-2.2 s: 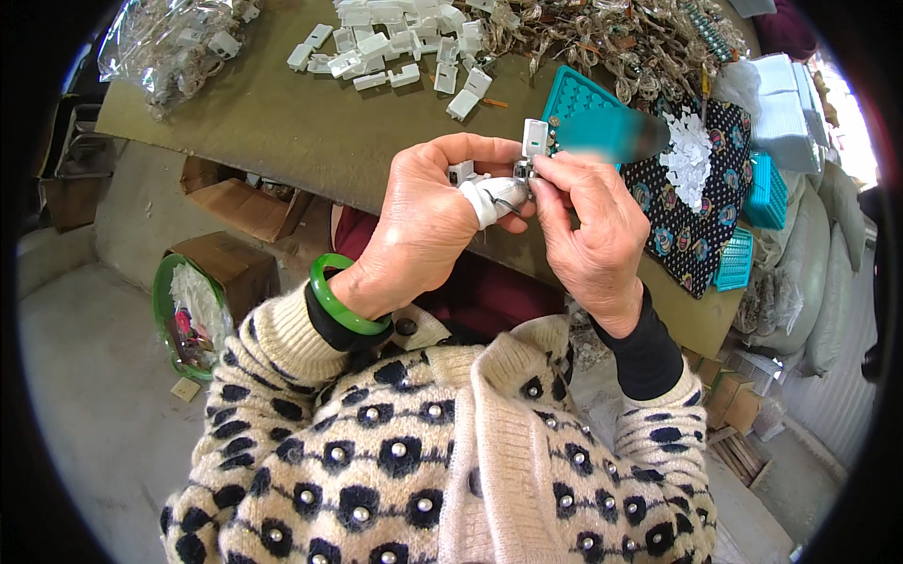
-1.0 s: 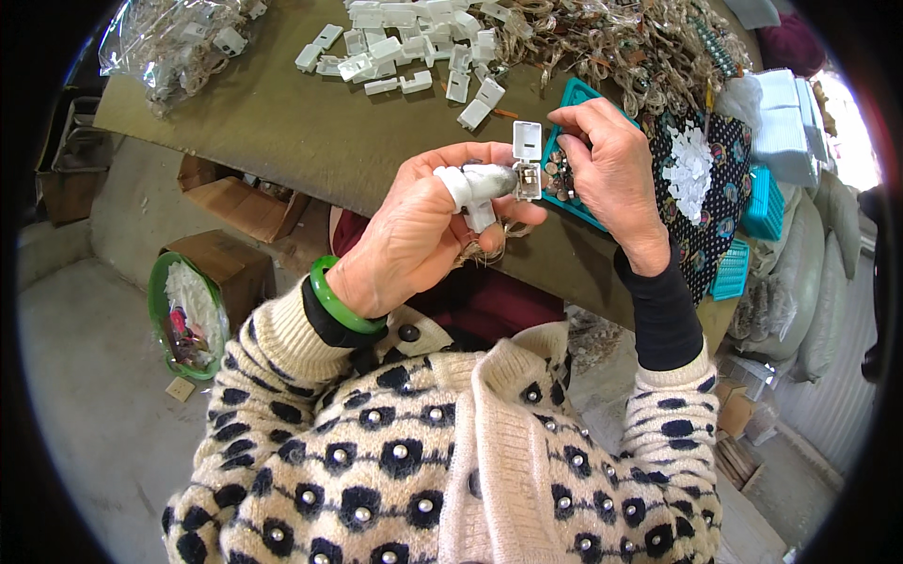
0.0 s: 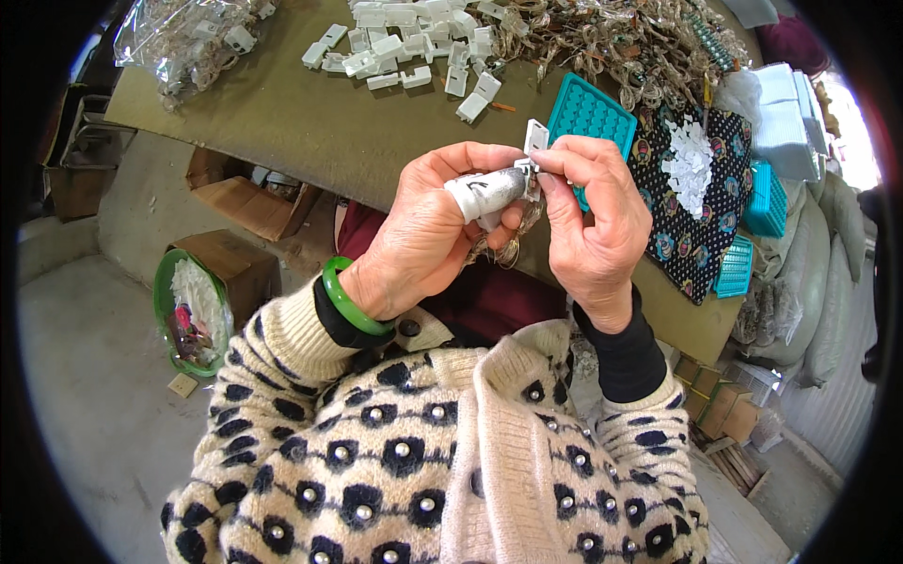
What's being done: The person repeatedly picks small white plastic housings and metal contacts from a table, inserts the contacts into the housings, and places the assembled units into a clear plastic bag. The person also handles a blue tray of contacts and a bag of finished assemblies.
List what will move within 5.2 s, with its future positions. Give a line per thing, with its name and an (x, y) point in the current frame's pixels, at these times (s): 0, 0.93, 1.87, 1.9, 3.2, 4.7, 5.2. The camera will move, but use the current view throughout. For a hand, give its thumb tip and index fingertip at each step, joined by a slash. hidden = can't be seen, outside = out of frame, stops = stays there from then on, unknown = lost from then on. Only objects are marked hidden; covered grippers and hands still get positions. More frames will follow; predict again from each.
white plastic housing with coiled wire: (532, 161) (535, 162) (520, 188) (521, 188) (530, 196) (526, 211) (539, 216)
left hand: (502, 168)/(520, 154) (500, 170)/(521, 153) (497, 174)/(507, 165) (497, 175)/(508, 170) (500, 176)/(519, 165) (499, 187)/(525, 180) (514, 193)/(541, 182)
right hand: (545, 169)/(541, 152) (569, 135)/(553, 100) (507, 195)/(517, 149) (506, 196)/(517, 151) (663, 192)/(659, 170) (642, 191)/(650, 190) (657, 199)/(644, 200)

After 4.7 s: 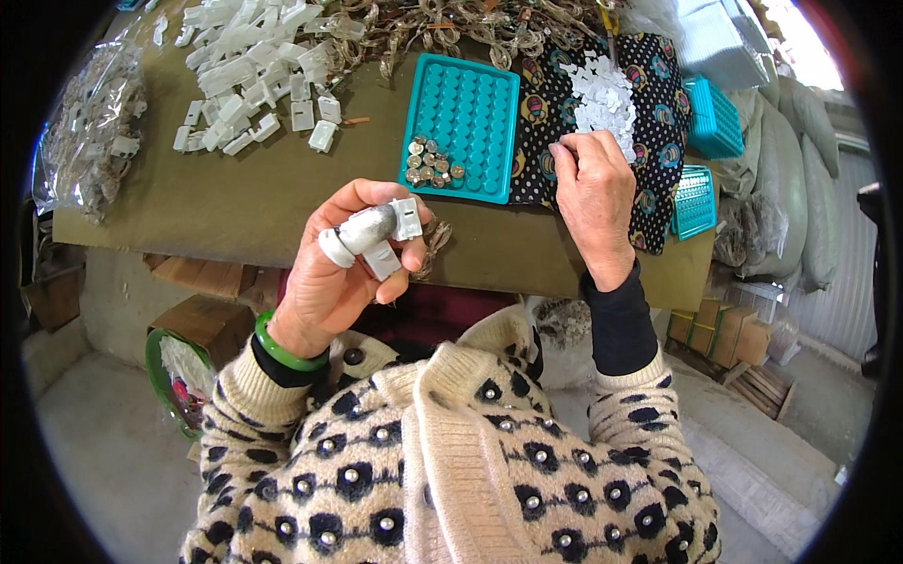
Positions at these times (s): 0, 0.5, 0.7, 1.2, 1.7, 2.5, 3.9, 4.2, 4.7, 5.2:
white plastic housing with coiled wire: (405, 220) (421, 220) (424, 224) (415, 222) (399, 220) (174, 110) hidden hidden hidden hidden
small white plastic tab: hidden (539, 163) (474, 200) (439, 211) (420, 207) hidden hidden hidden hidden hidden
crinkled clear plastic bag: (92, 130) (92, 130) (92, 130) (92, 130) (92, 130) (92, 130) (101, 114) (72, 116) hidden hidden
bunch of finished wired assemblies: (99, 137) (99, 137) (99, 137) (99, 137) (99, 137) (99, 137) (104, 125) (73, 139) (69, 161) hidden
left hand: (368, 207)/(396, 189) (383, 208)/(418, 183) (388, 210)/(424, 185) (380, 207)/(418, 188) (367, 202)/(404, 192) (192, 87)/(180, 80) (62, 189)/(57, 164) unknown
right hand: (558, 149)/(566, 145) (554, 159)/(543, 164) (486, 197)/(488, 194) (448, 206)/(453, 202) (424, 210)/(431, 204) (463, 223)/(465, 221) (135, 23)/(147, 18) unknown

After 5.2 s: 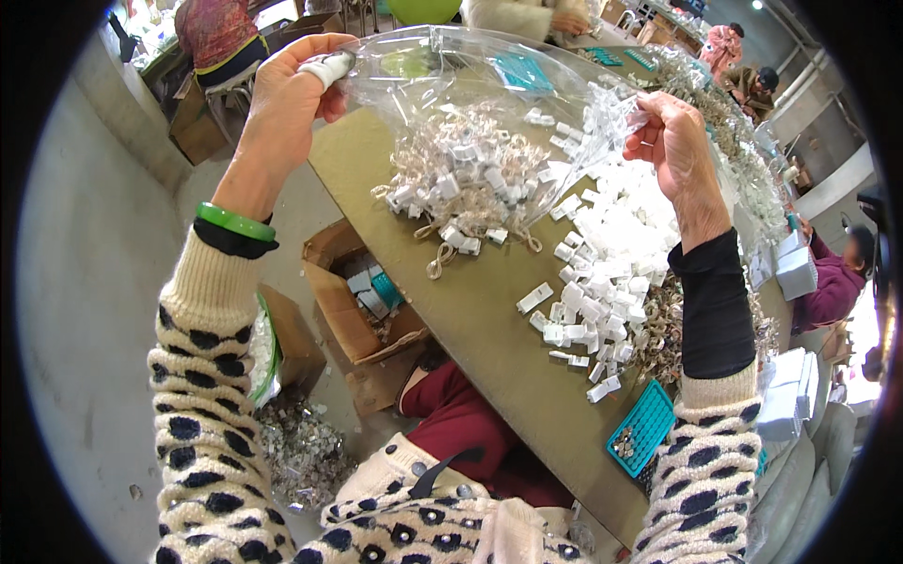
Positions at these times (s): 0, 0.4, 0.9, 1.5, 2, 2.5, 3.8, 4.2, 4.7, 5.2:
crinkled clear plastic bag: (480, 96) (510, 99) (549, 84) (582, 109) (617, 160) (618, 241) (568, 305) (508, 354) (438, 419) (430, 403)
left hand: (344, 57)/(356, 45) (350, 59)/(363, 42) (368, 72)/(378, 38) (402, 126)/(407, 114) (440, 228)/(439, 202) (441, 202)/(473, 208) (496, 263)/(509, 261) (508, 430)/(501, 280) (434, 411)/(444, 380) (361, 419)/(364, 382)
right hand: (645, 97)/(635, 110) (681, 112)/(669, 128) (715, 143)/(707, 151) (720, 210)/(719, 204) (708, 251)/(713, 248) (706, 279)/(714, 276) (651, 310)/(645, 276) (528, 368)/(540, 342) (492, 462)/(543, 398) (457, 418)/(457, 413)

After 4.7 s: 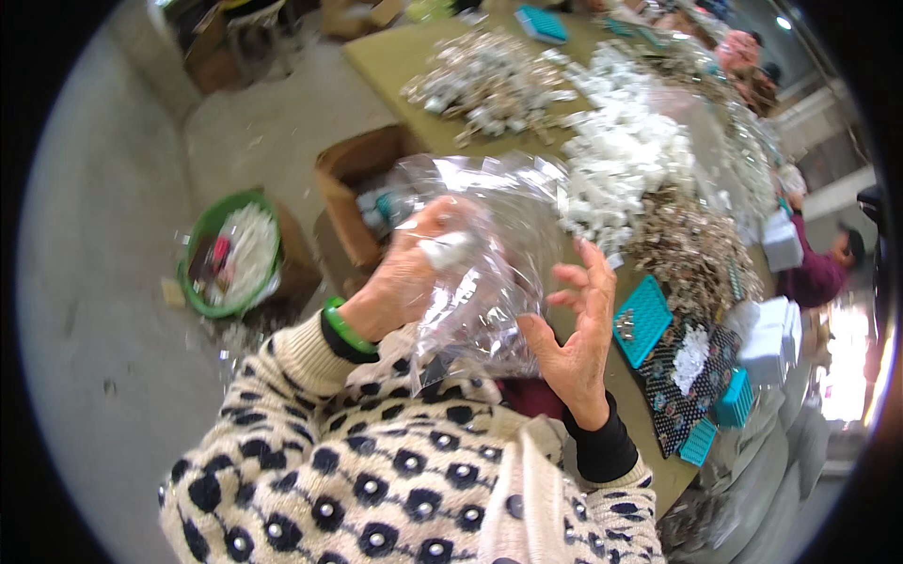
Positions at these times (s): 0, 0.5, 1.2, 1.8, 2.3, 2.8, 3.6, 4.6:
crinkled clear plastic bag: (477, 261) (450, 279) (389, 208) hidden hidden hidden hidden hidden
smooth clear plastic bag: hidden hidden hidden hidden hidden (702, 152) (734, 124) (388, 137)
left hand: (475, 251)/(482, 227) (383, 291)/(385, 260) (377, 206)/(373, 197) (413, 255)/(416, 254) (480, 294)/(470, 291) (477, 291)/(462, 292) (486, 286)/(478, 287) (305, 76)/(322, 79)
right hand: (523, 312)/(569, 248) (475, 295)/(475, 289) (502, 316)/(489, 307) (700, 221)/(690, 221) (699, 151)/(702, 173) (691, 165)/(693, 173) (751, 150)/(747, 157) (510, 191)/(516, 158)

